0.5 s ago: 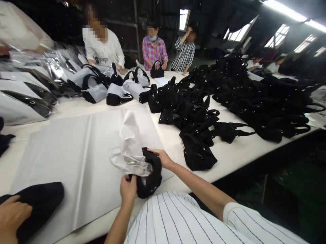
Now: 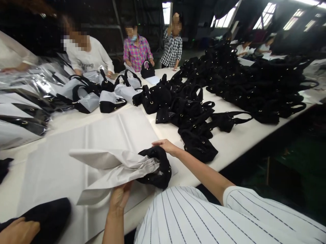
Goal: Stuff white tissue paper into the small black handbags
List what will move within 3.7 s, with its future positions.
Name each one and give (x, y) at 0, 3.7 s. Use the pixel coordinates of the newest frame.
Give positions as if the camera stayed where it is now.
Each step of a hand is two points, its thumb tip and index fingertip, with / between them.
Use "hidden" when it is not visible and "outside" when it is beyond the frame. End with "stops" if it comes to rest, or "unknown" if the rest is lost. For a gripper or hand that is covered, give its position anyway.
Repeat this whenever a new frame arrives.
small black handbag: (157, 167) (148, 179)
white tissue paper sheet: (115, 169) (143, 187)
left hand: (126, 175)/(124, 166) (131, 186)/(129, 181)
right hand: (156, 148)/(152, 144) (143, 188)/(140, 184)

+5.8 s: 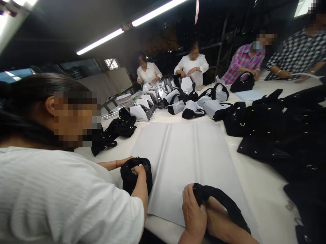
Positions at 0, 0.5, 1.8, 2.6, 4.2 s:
small black handbag: (219, 209) (219, 218) hidden (223, 220) (225, 215)
white tissue paper sheet: hidden (210, 218) hidden (228, 226) (229, 221)
left hand: (195, 204)/(193, 186) (200, 211)/(193, 194) (193, 199)/(189, 192) (213, 201)/(212, 201) (231, 238)/(228, 228)
right hand: (202, 214)/(193, 205) (217, 225)/(211, 214) unknown

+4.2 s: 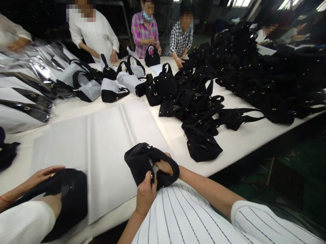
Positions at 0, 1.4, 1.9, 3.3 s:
small black handbag: (150, 166) (140, 183) (140, 184) (139, 180)
white tissue paper sheet: (154, 167) hidden (146, 182) (149, 180)
left hand: (155, 177)/(153, 172) (128, 181)/(126, 178) (133, 185)/(135, 177) (135, 181)/(138, 173)
right hand: (154, 161)/(152, 159) (134, 188)/(141, 184) (151, 166)/(155, 163) (162, 151)/(155, 140)

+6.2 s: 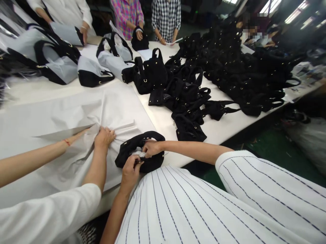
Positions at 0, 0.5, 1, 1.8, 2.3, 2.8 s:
small black handbag: (140, 152) (142, 150) (144, 149) (139, 157) (136, 157) (135, 157)
white tissue paper sheet: (139, 153) (140, 150) (147, 149) (144, 156) (142, 160) (143, 160)
left hand: (120, 131)/(112, 137) (138, 146)/(137, 145) (142, 152)/(142, 147) (138, 155)/(138, 155) (137, 157)/(136, 158) (137, 159)/(136, 159)
right hand: (146, 158)/(149, 156) (147, 160)/(145, 159) (157, 134)/(158, 137) (144, 146)/(145, 146) (140, 155)/(141, 153) (143, 154)/(141, 152)

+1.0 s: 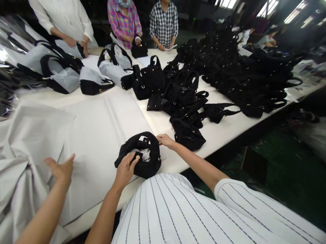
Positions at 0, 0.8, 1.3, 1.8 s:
small black handbag: (140, 155) (136, 162) (133, 163) (132, 163)
white tissue paper sheet: (144, 155) (140, 162) (139, 166) (140, 166)
left hand: (138, 158)/(138, 153) (134, 161)/(134, 161) (134, 163)/(133, 164) (133, 165)/(133, 165)
right hand: (154, 140)/(155, 142) (141, 152)/(143, 152) (136, 161)/(138, 159) (140, 160)/(138, 158)

